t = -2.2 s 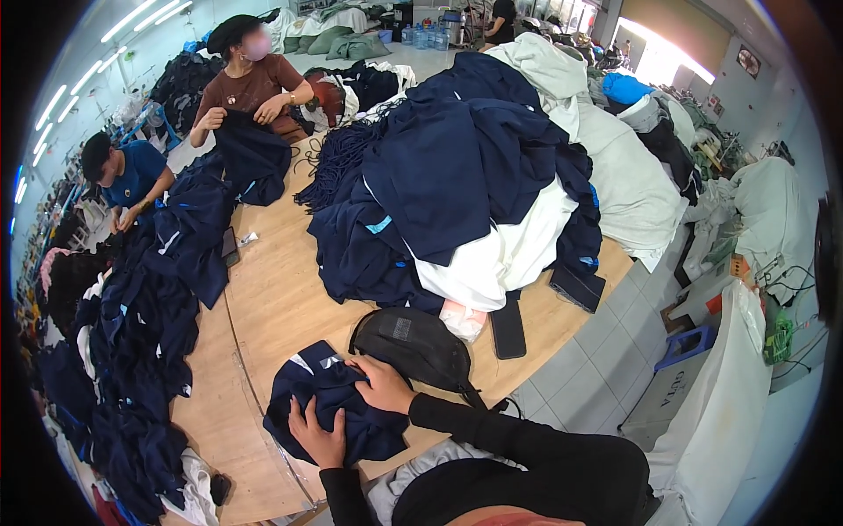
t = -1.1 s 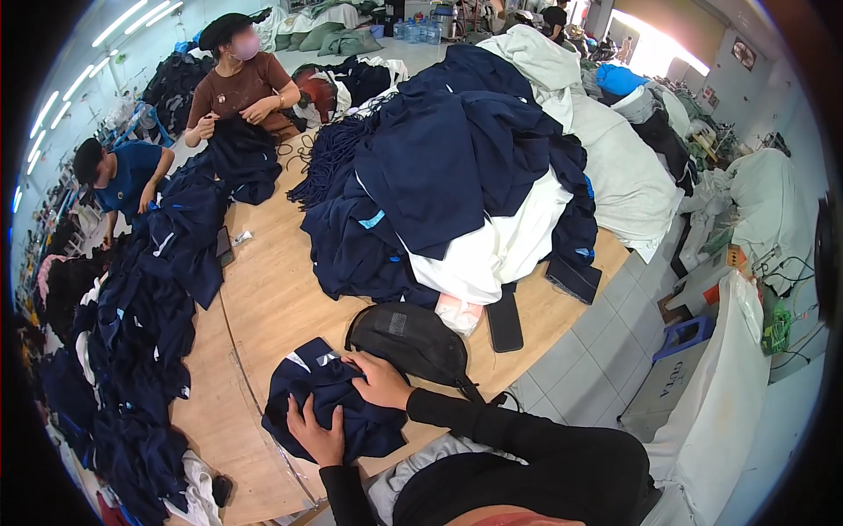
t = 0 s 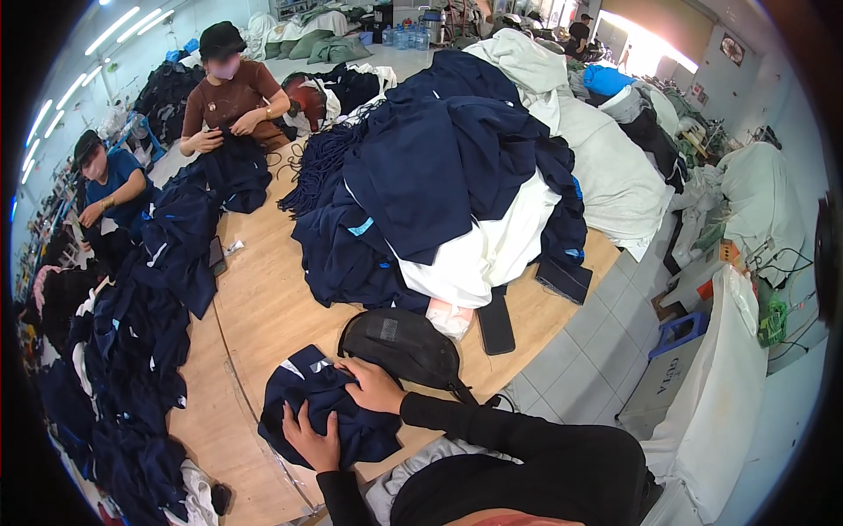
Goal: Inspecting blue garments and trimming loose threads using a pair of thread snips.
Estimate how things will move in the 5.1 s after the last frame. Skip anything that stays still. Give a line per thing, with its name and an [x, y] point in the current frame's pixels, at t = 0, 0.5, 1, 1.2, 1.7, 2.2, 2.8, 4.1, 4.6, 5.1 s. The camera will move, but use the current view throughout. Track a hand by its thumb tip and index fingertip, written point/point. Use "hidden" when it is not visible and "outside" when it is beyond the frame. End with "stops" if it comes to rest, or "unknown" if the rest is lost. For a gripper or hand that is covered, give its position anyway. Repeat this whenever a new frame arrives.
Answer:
navy shorts with white stripe: [327, 405] [337, 406] [339, 399] [321, 398] [333, 412] [328, 416] [331, 416] [287, 406] [245, 362] [330, 380]
blue thread snips: [340, 366] [344, 364] hidden hidden hidden hidden hidden hidden [417, 366] [407, 379]
left hand: [331, 416]/[304, 404] [307, 393]/[278, 374] outside/[136, 497] [327, 463]/[263, 435] [305, 396]/[266, 385] [197, 442]/[143, 446] [279, 416]/[255, 415] [186, 398]/[185, 387] [271, 500]/[257, 481] [289, 355]/[272, 355]
right hand: [350, 382]/[338, 361] [354, 381]/[344, 363] [376, 359]/[363, 345] [352, 382]/[340, 370] [359, 370]/[347, 357] [359, 374]/[346, 361] [359, 375]/[346, 361] [318, 296]/[294, 290] [403, 377]/[377, 366] [388, 390]/[386, 383]

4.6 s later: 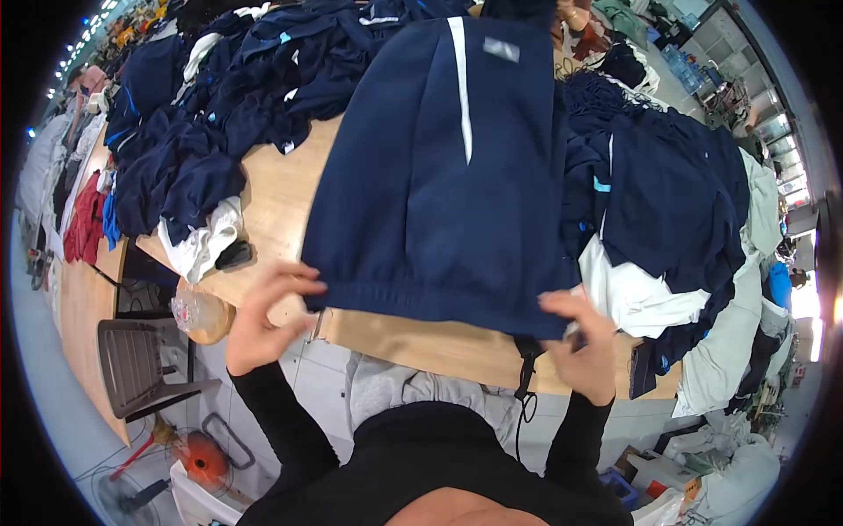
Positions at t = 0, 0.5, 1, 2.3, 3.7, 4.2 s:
navy shorts with white stripe: [441, 184] [450, 256] [456, 260] [462, 266] [447, 262] [458, 268]
blue thread snips: [574, 338] [534, 330] [549, 352] [548, 335] [539, 340] [544, 327]
left hand: [310, 317]/[318, 290] [442, 205]/[424, 189] [451, 208]/[441, 211] [323, 274]/[346, 267] [342, 278]/[368, 255] [369, 292]/[368, 285]
right hand: [550, 331]/[550, 306] [514, 322]/[515, 315] [539, 339]/[536, 338] [550, 307]/[547, 297] [544, 305]/[542, 295] [519, 324]/[519, 311]

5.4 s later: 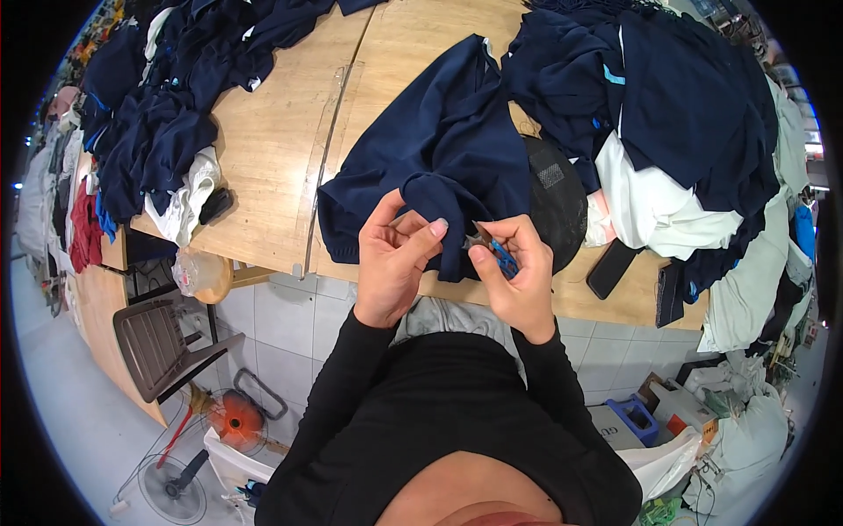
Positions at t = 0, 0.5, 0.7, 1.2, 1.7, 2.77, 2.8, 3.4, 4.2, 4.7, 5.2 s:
navy shorts with white stripe: [435, 151] [438, 147] [438, 148] [438, 149] [438, 149] [438, 171] [436, 172] [443, 172] [435, 171] [430, 169] [419, 165]
blue thread snips: [494, 250] [490, 250] [489, 251] [494, 247] [486, 247] [553, 281] [554, 282] [560, 273] [536, 286] [499, 281] [505, 266]
left hand: [437, 225]/[423, 188] [450, 237]/[433, 192] [450, 236]/[432, 193] [444, 230]/[426, 188] [447, 235]/[426, 192] [380, 246]/[393, 234] [375, 246]/[384, 238] [403, 270]/[397, 247] [404, 220]/[435, 220] [444, 243]/[450, 242] [444, 231]/[449, 241]
right hand: [471, 251]/[484, 234] [462, 251]/[480, 235] [463, 252]/[478, 238] [468, 244]/[486, 234] [457, 247]/[482, 234] [533, 265]/[532, 245] [537, 269]/[539, 248] [542, 265]/[547, 230] [537, 273]/[531, 243] [467, 262]/[474, 237] [486, 251]/[488, 246]

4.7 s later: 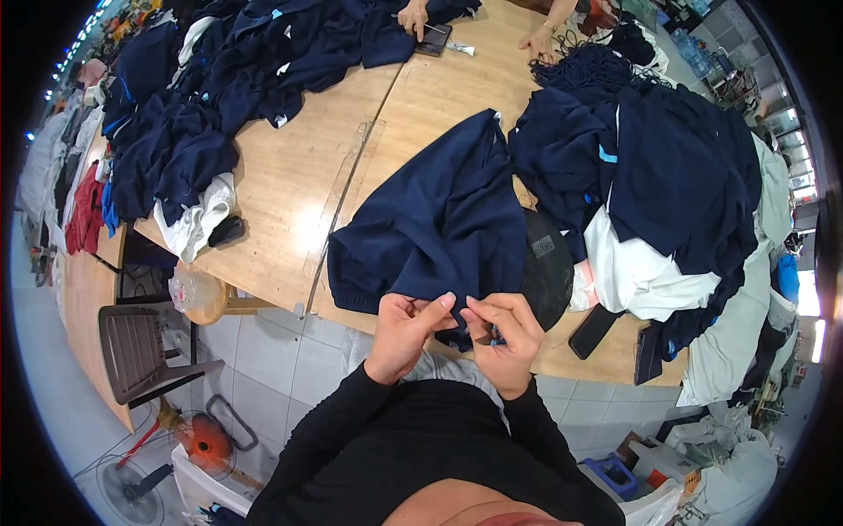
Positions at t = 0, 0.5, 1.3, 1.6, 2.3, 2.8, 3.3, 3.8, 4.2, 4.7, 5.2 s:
blue thread snips: [493, 333] [498, 320] [504, 323] [506, 288] [490, 301] [491, 299] [496, 299] [486, 305] [505, 291] [525, 299] [545, 298]
left hand: [447, 297]/[451, 296] [447, 286]/[450, 295] [443, 286]/[447, 287] [436, 263]/[436, 255] [440, 283]/[441, 273] [446, 283]/[446, 274] [442, 286]/[443, 278] [453, 295]/[450, 293] [452, 290]/[446, 291] [424, 281]/[415, 269] [434, 285]/[419, 266]
right hand: [465, 315]/[475, 293] [482, 307]/[485, 302] [489, 306]/[494, 307] [495, 291]/[505, 274] [468, 296]/[488, 290] [469, 295]/[488, 290] [475, 295]/[492, 292] [465, 302]/[483, 296] [485, 286]/[500, 275] [505, 277]/[504, 284] [449, 294]/[458, 273]

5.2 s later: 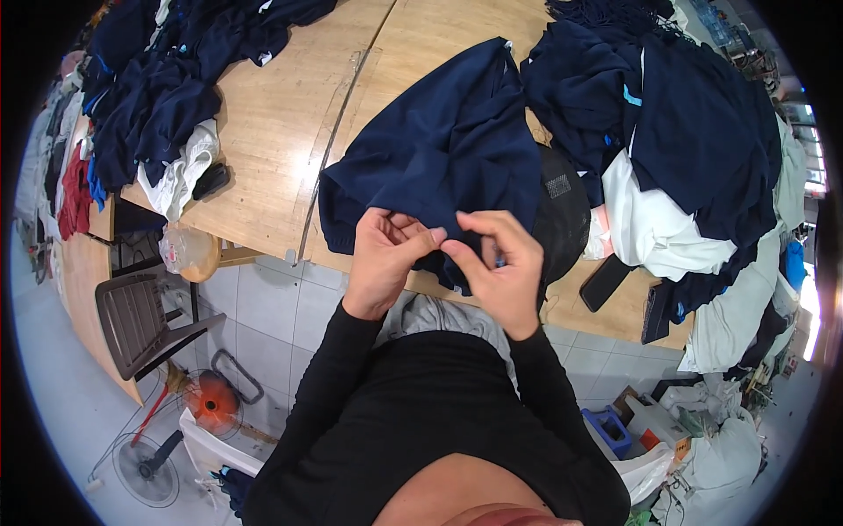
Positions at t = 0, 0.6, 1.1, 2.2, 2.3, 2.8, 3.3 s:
navy shorts with white stripe: [441, 155] [440, 173] [441, 171] [430, 171] [432, 171] [435, 159] [439, 169]
blue thread snips: [561, 249] [585, 249] [533, 248] [537, 244] [535, 251] [518, 258] [531, 245]
left hand: [439, 230]/[422, 209] [390, 225]/[387, 223] [319, 164]/[330, 169] [385, 212]/[366, 147] [407, 229]/[384, 147] [459, 296]/[457, 188] [368, 199]/[365, 183]
right hand: [456, 241]/[466, 218] [562, 227]/[565, 221] [508, 234]/[507, 229] [513, 231]/[507, 226] [511, 236]/[508, 227] [470, 253]/[492, 233] [502, 239]/[505, 236]

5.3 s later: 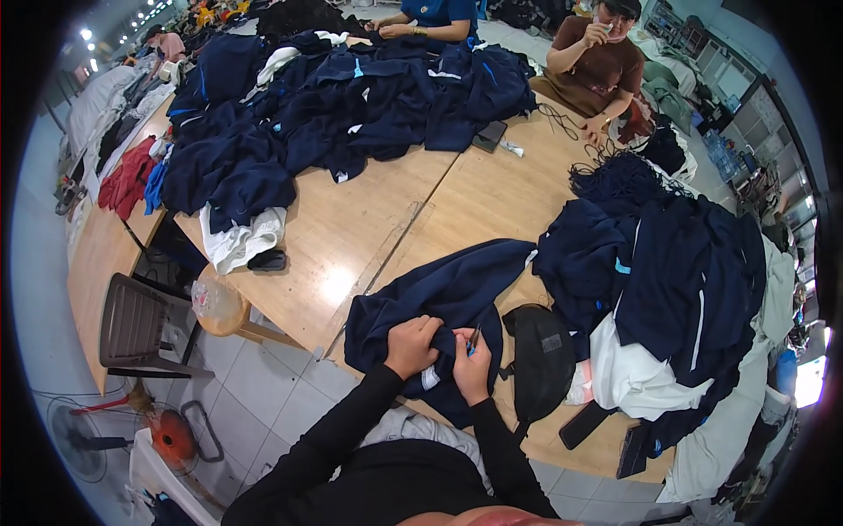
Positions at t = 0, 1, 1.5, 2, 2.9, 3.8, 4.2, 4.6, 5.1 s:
navy shorts with white stripe: [435, 309] [431, 306] [437, 307] [434, 306] [433, 304] [431, 308] [437, 330] [441, 339] [436, 339]
blue thread snips: [473, 342] [473, 339] [474, 341] [472, 341] [473, 341] [473, 347] [540, 373] [558, 377] [552, 361]
left hand: [435, 341]/[440, 325] [437, 339]/[441, 324] [436, 341]/[440, 325] [435, 342]/[441, 325] [436, 343]/[441, 326] [435, 347]/[443, 330] [315, 322]/[328, 295] [464, 287]/[463, 275] [455, 290]/[452, 277]
right hand: [460, 334]/[457, 334] [461, 332]/[458, 331] [460, 332]/[457, 332] [459, 335]/[457, 334] [460, 335]/[457, 335] [461, 337]/[457, 337] [529, 359]/[516, 352] [547, 364]/[538, 358] [541, 350]/[531, 345]

